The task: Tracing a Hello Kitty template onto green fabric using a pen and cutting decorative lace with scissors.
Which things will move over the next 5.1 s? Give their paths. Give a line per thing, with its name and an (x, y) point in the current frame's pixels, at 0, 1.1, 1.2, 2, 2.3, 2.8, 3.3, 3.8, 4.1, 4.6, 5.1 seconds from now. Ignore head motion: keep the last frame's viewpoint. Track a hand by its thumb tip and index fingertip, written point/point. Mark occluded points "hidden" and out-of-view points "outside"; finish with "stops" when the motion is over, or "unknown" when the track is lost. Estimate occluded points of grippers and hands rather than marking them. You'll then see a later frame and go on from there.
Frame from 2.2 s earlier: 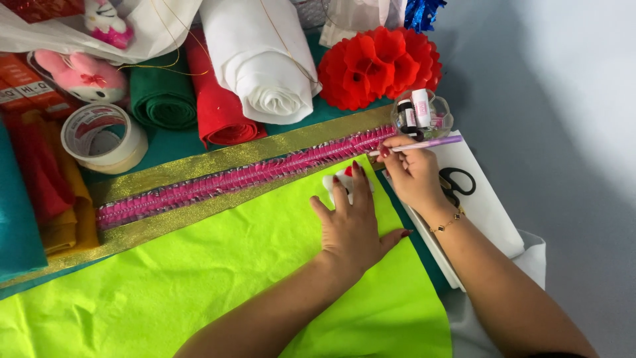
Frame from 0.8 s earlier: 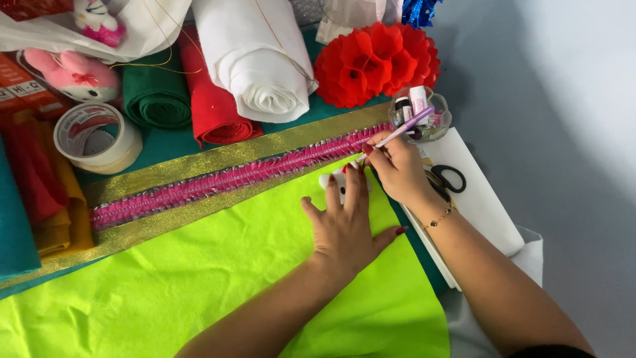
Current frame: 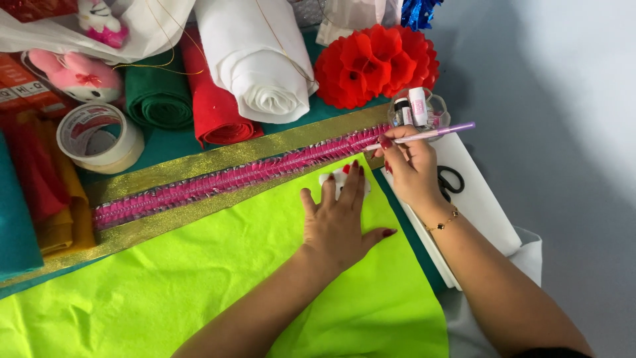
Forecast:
purple and white pen: (420, 136) (405, 153) (405, 154) (406, 166) (444, 148) (468, 237) (421, 225) (413, 225) (412, 224) (419, 215) (462, 205)
left hand: (388, 231)/(362, 177) (385, 255)/(371, 186) (386, 255)/(371, 186) (386, 256)/(374, 185) (378, 266)/(366, 181) (353, 195)/(362, 185) (349, 202)/(362, 185) (348, 205)/(369, 191) (350, 202)/(369, 192) (351, 202)/(370, 192) (350, 202)/(366, 183)
right hand: (383, 143)/(381, 139) (376, 159)/(370, 156) (377, 160)/(370, 157) (380, 173)/(374, 178) (406, 152)/(400, 150) (431, 222)/(418, 207) (390, 214)/(387, 213) (384, 215)/(378, 214) (384, 214)/(378, 212) (392, 205)/(386, 203) (424, 187)/(420, 178)

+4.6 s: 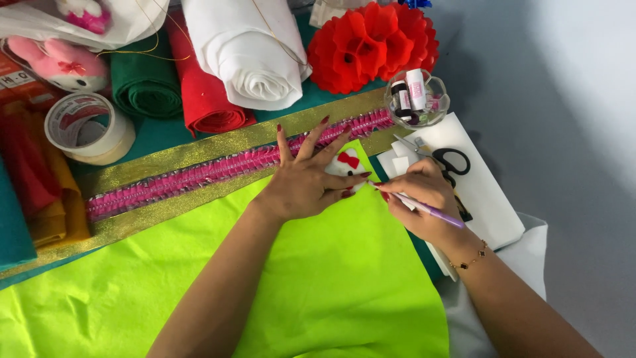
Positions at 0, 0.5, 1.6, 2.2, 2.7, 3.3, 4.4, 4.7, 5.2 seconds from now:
purple and white pen: (414, 204) (459, 193) (551, 190) (517, 193) (489, 201) (497, 201) (495, 204) (492, 207) (433, 214)
left hand: (345, 191)/(365, 180) (345, 191)/(361, 172) (344, 188)/(349, 179) (346, 194)/(347, 183) (340, 209)/(348, 184) (341, 205)/(348, 187) (335, 191)/(351, 181) (337, 189)/(348, 182) (340, 193)/(355, 185)
right hand: (388, 193)/(381, 191) (420, 175)/(416, 166) (538, 152)/(530, 142) (515, 172)/(510, 155) (455, 172)/(443, 165) (462, 177)/(444, 167) (460, 179)/(443, 169) (453, 183)/(439, 173) (397, 200)/(390, 190)

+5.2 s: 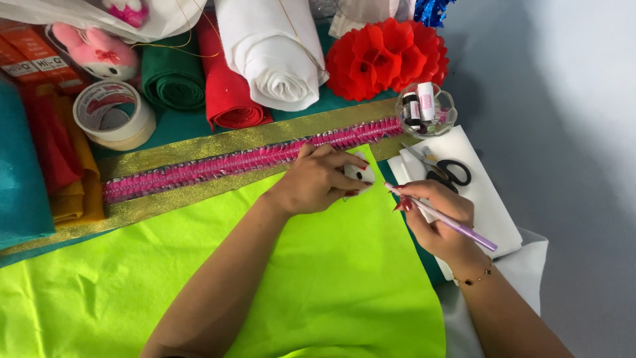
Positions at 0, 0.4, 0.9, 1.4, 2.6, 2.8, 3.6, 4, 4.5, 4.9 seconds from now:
purple and white pen: (439, 216) (438, 203) (399, 218) (397, 218) (421, 200) (444, 189) (421, 194) (425, 189) (429, 186) (426, 183)
right hand: (405, 201)/(399, 191) (403, 192)/(396, 192) (374, 213)/(366, 208) (372, 209)/(365, 206) (393, 198)/(385, 192) (408, 188)/(402, 186) (395, 191)/(387, 185) (398, 187)/(390, 182) (399, 184)/(393, 183) (398, 180)/(391, 179)

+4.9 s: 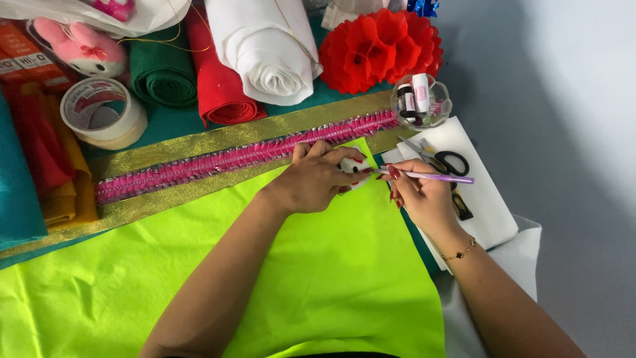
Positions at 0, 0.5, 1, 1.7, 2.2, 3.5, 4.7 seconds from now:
purple and white pen: (422, 175) (466, 174) (493, 174) (385, 169) (328, 153) (320, 213) (338, 203)
left hand: (347, 188)/(366, 177) (346, 185)/(365, 173) (419, 230)/(385, 169) (437, 258)/(395, 185) (435, 254)/(394, 182) (425, 164)/(400, 138) (430, 166)/(398, 139)
right hand: (394, 173)/(387, 172) (448, 163)/(427, 163) (482, 159)/(461, 154) (349, 175)/(348, 181) (315, 164)/(328, 173) (322, 204)/(325, 202) (348, 190)/(356, 185)

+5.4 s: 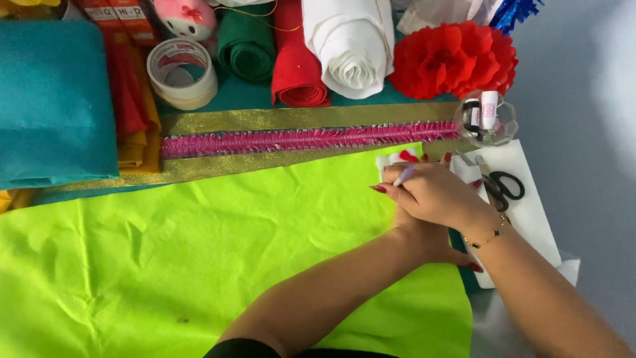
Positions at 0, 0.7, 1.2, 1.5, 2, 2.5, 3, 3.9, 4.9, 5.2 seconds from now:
purple and white pen: (399, 181) (367, 181) (356, 184) (353, 168) (375, 153) (375, 156) (379, 147) (373, 138) (417, 110) (410, 119)
left hand: (493, 268)/(449, 196) (478, 264)/(448, 217) (484, 271)/(446, 209) (487, 275)/(446, 204) (474, 268)/(458, 203) (476, 269)/(455, 207) (472, 264)/(457, 203) (472, 262)/(463, 195) (474, 267)/(467, 191) (472, 276)/(471, 192)
right hand: (384, 188)/(394, 195) (362, 190)/(370, 191) (357, 196)/(369, 193) (352, 184)/(368, 186) (370, 169)/(382, 177) (366, 171)/(378, 182) (369, 166)/(378, 181) (363, 153)/(372, 166) (395, 118)/(395, 137) (385, 129)/(389, 148)

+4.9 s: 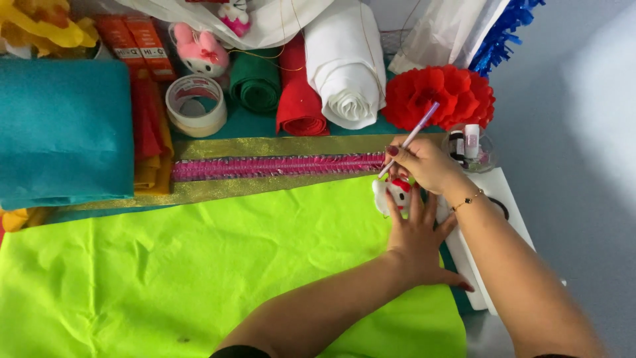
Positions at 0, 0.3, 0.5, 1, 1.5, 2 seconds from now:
purple and white pen: (408, 140) (402, 147) (393, 151) (385, 151) (401, 148) (610, 240)
left hand: (466, 286)/(456, 213) (464, 293)/(460, 215) (460, 290)/(459, 213) (458, 289)/(457, 212) (460, 292)/(459, 216) (434, 233)/(425, 200)
right hand: (388, 146)/(389, 163) (380, 156)/(383, 174) (372, 162)/(375, 175) (370, 162)/(370, 170) (385, 156)/(388, 170) (581, 215)/(555, 200)

